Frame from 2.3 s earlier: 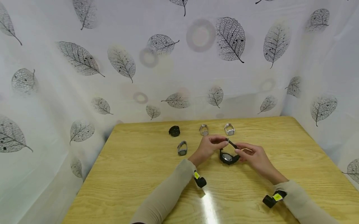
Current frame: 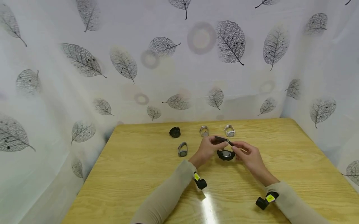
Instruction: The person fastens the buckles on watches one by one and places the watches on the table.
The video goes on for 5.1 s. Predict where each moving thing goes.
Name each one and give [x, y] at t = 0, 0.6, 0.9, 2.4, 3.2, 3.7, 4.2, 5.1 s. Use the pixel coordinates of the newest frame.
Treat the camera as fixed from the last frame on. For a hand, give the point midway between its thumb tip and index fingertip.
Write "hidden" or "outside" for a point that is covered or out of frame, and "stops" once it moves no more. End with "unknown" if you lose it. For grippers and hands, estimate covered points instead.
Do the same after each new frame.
right hand: [233, 146] [233, 146] [232, 145] [221, 134] [230, 130] [235, 130] [235, 130] [231, 131]

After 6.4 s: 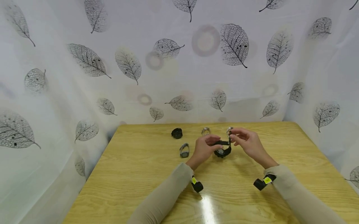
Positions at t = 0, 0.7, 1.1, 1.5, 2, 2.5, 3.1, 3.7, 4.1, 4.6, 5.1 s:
left hand: [222, 143] [221, 142] [216, 142] [214, 144] [214, 145] [214, 146] [214, 146] [215, 146] [214, 145] [213, 144] [211, 145]
right hand: [230, 134] [229, 137] [227, 141] [226, 145] [223, 145] [223, 147] [223, 147] [224, 147] stops

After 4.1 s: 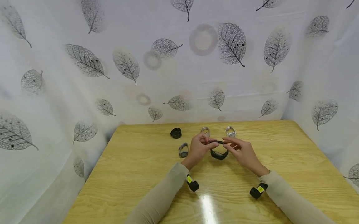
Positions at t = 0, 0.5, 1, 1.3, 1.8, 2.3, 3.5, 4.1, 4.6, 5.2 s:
left hand: [213, 144] [212, 142] [210, 143] [211, 139] [211, 135] [213, 141] [220, 146] [220, 146] [221, 146] [219, 141]
right hand: [224, 143] [224, 142] [225, 144] [224, 140] [224, 140] [228, 139] [230, 146] stops

